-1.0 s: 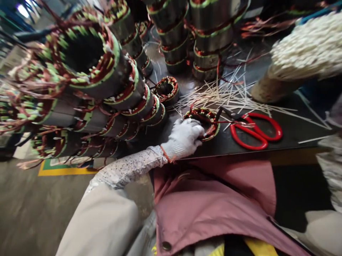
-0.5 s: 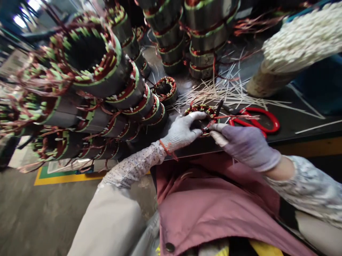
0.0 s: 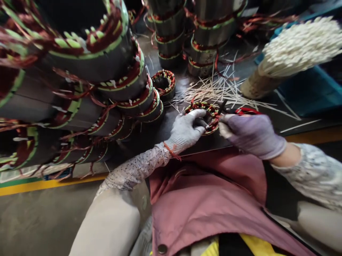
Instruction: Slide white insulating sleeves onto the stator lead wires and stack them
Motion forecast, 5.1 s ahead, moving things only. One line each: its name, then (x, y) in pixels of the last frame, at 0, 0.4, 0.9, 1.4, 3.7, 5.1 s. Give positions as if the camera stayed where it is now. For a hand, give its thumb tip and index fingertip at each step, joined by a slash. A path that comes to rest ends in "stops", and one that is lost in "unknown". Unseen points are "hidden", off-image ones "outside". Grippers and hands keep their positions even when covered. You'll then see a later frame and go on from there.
copper-wound stator: (204, 117) (205, 114) (205, 116) (205, 116) (218, 121) (209, 119)
left hand: (199, 128)/(206, 113) (199, 127)/(206, 112) (198, 129)/(207, 114) (198, 129)/(207, 115) (210, 128)/(220, 104) (202, 139)/(204, 130)
right hand: (217, 120)/(218, 121) (206, 126)/(210, 124) (214, 125)/(216, 122) (209, 127)/(213, 127) (260, 163)/(244, 156) (244, 174)/(235, 167)

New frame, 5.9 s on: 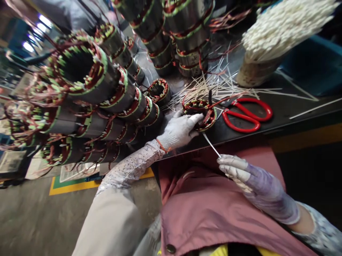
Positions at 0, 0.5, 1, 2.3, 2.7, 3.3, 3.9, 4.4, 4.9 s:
white insulating sleeve: (212, 145) (200, 125) (197, 123) (197, 127) (189, 127) (209, 125) (244, 100) stops
left hand: (195, 132)/(201, 115) (197, 129)/(197, 110) (200, 126)/(205, 124) (201, 126)/(207, 124) (201, 132)/(203, 113) (189, 131)/(192, 123) (191, 124)/(196, 123) (197, 128)/(204, 123) (195, 128)/(205, 126)
right hand: (231, 171)/(217, 165) (209, 140)/(201, 136) (201, 129)/(204, 131) (199, 124)/(207, 125) (216, 139)/(216, 146) (203, 130)/(199, 118) (262, 60)/(277, 48) (265, 41)/(272, 46) (245, 160)/(245, 160)

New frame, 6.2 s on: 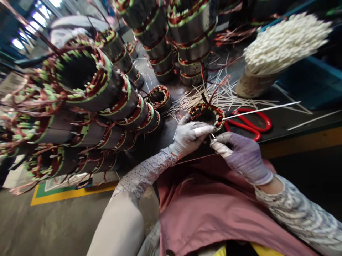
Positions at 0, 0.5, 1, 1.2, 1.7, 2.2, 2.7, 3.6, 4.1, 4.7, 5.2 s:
white insulating sleeve: (213, 137) (210, 135) (238, 121) (258, 111) stops
white insulating sleeve: hidden hidden hidden hidden hidden (237, 141) (220, 150) (212, 138) (216, 136) (213, 136) (217, 147)
left hand: (207, 131)/(213, 129) (207, 129)/(213, 127) (188, 130)/(201, 124) (187, 134)/(197, 129) (197, 140)/(205, 128) (207, 136)/(214, 125) (207, 136)/(211, 123) (207, 135)/(209, 119) (210, 132)/(214, 130) (209, 132)/(213, 131) (206, 131)/(214, 128)
right hand: (209, 137)/(210, 139) (212, 145)/(217, 149) (244, 79)/(241, 87) (274, 64)/(283, 69) unknown

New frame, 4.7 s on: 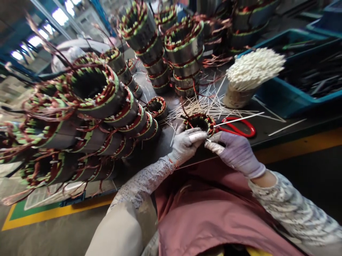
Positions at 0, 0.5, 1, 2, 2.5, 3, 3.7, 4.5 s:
copper-wound stator: (199, 127) (202, 124) (197, 122) (193, 132) (193, 133) (191, 130) (189, 110) hidden
copper-wound stator: (184, 43) (184, 43) (184, 43) (184, 43) (184, 43) (184, 43) (184, 43) (191, 42)
red-handled scissors: (234, 126) (234, 126) (234, 126) (232, 153) (238, 154) (238, 138) (237, 134) (227, 128)
white insulating sleeve: (208, 140) (213, 149) hidden hidden hidden hidden hidden hidden
left hand: (205, 137)/(208, 136) (202, 136)/(209, 133) (202, 142)/(204, 132) (196, 148)/(198, 136) (195, 148)/(197, 137) (192, 150)/(195, 135) (193, 121)/(189, 96) (192, 48)/(198, 19)
right hand: (206, 140)/(207, 144) (217, 152)/(217, 160) unknown

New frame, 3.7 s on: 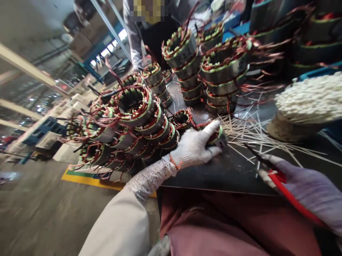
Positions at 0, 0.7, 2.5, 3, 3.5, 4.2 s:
copper-wound stator: (212, 135) hidden (178, 114) stops
copper-wound stator: (224, 63) (233, 63) (210, 159) (212, 155) (216, 154) (216, 154)
red-handled scissors: (274, 176) (261, 163) (259, 158) stops
left hand: (216, 146)/(217, 119) (231, 71)/(244, 43) (207, 176)/(206, 166) (206, 174)/(208, 161) (215, 172)/(223, 158) (216, 167)/(217, 150)
right hand: (261, 168)/(256, 160) (255, 160)/(249, 149) unknown

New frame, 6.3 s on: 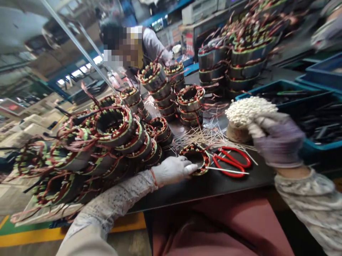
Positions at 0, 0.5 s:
left hand: (190, 172)/(197, 166) (183, 166)/(192, 159)
right hand: (247, 123)/(247, 121) (243, 114)/(241, 112)

